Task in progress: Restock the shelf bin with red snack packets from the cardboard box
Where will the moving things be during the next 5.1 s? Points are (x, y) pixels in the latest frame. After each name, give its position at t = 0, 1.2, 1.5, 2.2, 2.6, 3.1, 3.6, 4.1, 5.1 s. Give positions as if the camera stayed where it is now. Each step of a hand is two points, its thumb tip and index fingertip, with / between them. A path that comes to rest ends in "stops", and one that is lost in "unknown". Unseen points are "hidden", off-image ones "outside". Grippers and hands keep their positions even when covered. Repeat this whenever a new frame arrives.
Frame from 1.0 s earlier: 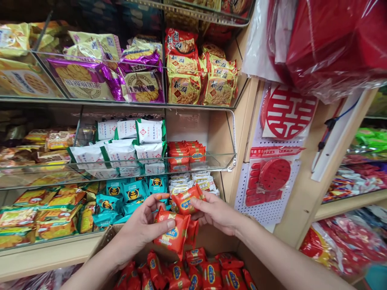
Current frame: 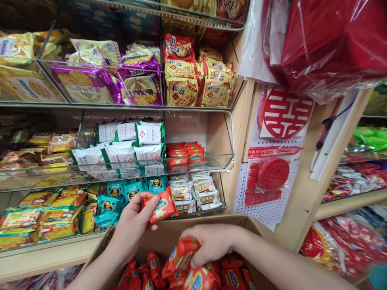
red snack packet: (161, 206) (184, 214) (182, 213) (205, 136) (195, 151) stops
red snack packet: (202, 279) (193, 273) (193, 273) (193, 273) (193, 273) hidden hidden hidden hidden
left hand: (160, 195)/(156, 199) (179, 231)/(181, 199) (178, 229)/(178, 201) (176, 218)/(176, 207) (177, 228)/(180, 216) (199, 284)/(209, 273) outside/(192, 262) outside/(194, 283) outside/(188, 264)
right hand: (195, 273)/(181, 260) (187, 212)/(183, 198) (187, 213)/(185, 200) (207, 146)/(207, 134) (200, 158)/(199, 150) (199, 167)/(199, 151) unknown

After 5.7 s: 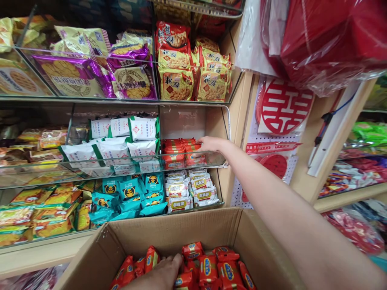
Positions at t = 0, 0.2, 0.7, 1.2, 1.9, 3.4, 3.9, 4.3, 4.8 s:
red snack packet: hidden hidden hidden (180, 251) (192, 187) (180, 209) (174, 216) (172, 223) (172, 225)
red snack packet: hidden hidden hidden hidden (165, 211) (165, 221) (164, 228) (168, 244) (168, 246)
left hand: outside/(183, 263) outside/(183, 259) outside/(185, 281) (188, 275)/(189, 257) (167, 206)/(164, 198) (181, 234)/(166, 225) (179, 229)/(167, 221) (172, 236)/(166, 216) (171, 239)/(169, 218)
right hand: (191, 158)/(193, 148) (191, 153)/(195, 145) (189, 165)/(185, 163) (174, 268)/(164, 233) (195, 192)/(196, 186) (179, 214)/(188, 202) (176, 221)/(186, 215) (174, 239)/(177, 199) (173, 248)/(176, 204)

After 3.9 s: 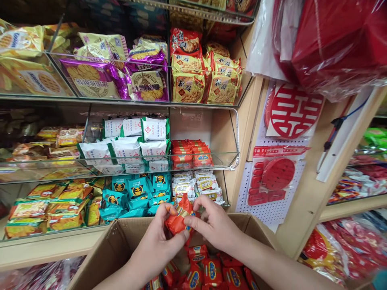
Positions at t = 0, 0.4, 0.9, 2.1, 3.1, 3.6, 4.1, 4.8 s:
red snack packet: (183, 214) (181, 221) (181, 223) (187, 214) (201, 149) (201, 148) hidden hidden
red snack packet: (174, 226) (178, 241) (178, 243) (170, 217) (180, 219) (181, 219) (180, 220) (181, 217)
left hand: (188, 227)/(176, 219) (182, 233)/(176, 214) (181, 237)/(179, 216) (182, 212)/(177, 212) (183, 212)/(175, 212) (185, 213)/(176, 211) (184, 218)/(178, 212) (184, 216)/(177, 202)
right hand: (185, 219)/(195, 214) (184, 236)/(185, 198) (183, 245)/(184, 203) (188, 232)/(186, 202) (202, 162)/(200, 147) (196, 159)/(198, 148) unknown

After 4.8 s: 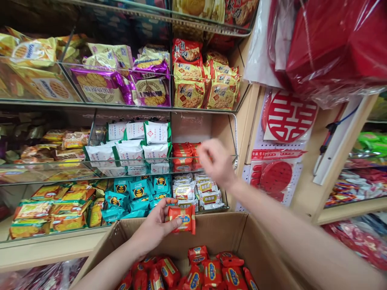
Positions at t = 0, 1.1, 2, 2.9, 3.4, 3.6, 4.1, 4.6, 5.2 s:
red snack packet: (182, 218) (202, 153) (202, 153) (203, 154) stops
left hand: (185, 217)/(178, 204) (180, 205)/(182, 212) (191, 234)/(194, 228) outside/(179, 272) outside/(178, 271) outside/(179, 271) (166, 282)/(175, 270) (166, 277)/(174, 269) outside/(177, 271)
right hand: (200, 155)/(197, 157) (198, 154)/(195, 150) (198, 160)/(197, 147) (199, 164)/(196, 149) (197, 157)/(193, 153) (199, 157)/(197, 154) (192, 156)/(192, 149) (186, 156)/(185, 155) (183, 157)/(190, 154)

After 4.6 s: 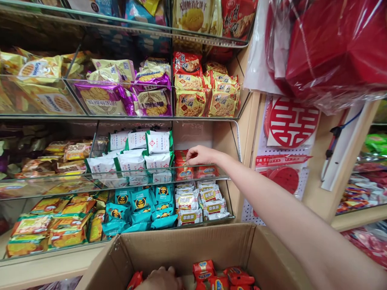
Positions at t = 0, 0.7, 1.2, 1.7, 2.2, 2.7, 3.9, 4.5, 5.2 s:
red snack packet: hidden hidden hidden hidden hidden hidden (205, 223) (194, 248) (200, 240)
red snack packet: hidden hidden hidden hidden hidden hidden (180, 256) (174, 265) (182, 248)
left hand: outside/(180, 288) outside outside/(182, 289) outside outside outside (187, 229)/(185, 227) (185, 228)/(183, 229) (184, 223)/(185, 215)
right hand: (189, 164)/(188, 163) (186, 165)/(193, 162) (191, 143)/(197, 151) (194, 160)/(197, 156) (194, 160)/(198, 157) (197, 152)/(202, 156) (207, 216)/(211, 212) (195, 235)/(197, 232) (201, 227)/(203, 226)

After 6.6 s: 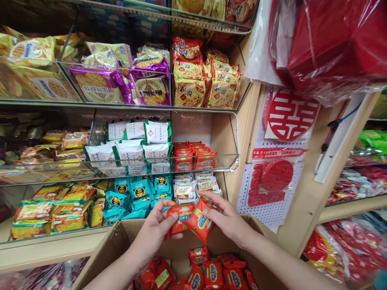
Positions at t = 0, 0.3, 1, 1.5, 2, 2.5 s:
red snack packet: (201, 220) (200, 225) (202, 223) (202, 227) (201, 231) (200, 232)
red snack packet: (181, 217) (180, 220) (182, 225) (181, 227) stops
left hand: (180, 211)/(174, 207) (177, 206)/(174, 209) (187, 224)/(180, 212) (185, 213)/(181, 216) (184, 211)/(186, 215) (196, 245)/(192, 214)
right hand: (204, 209)/(199, 193) (203, 209)/(203, 202) (204, 210)/(201, 202) (202, 213)/(199, 204) (199, 218)/(197, 210) (197, 221)/(198, 217)

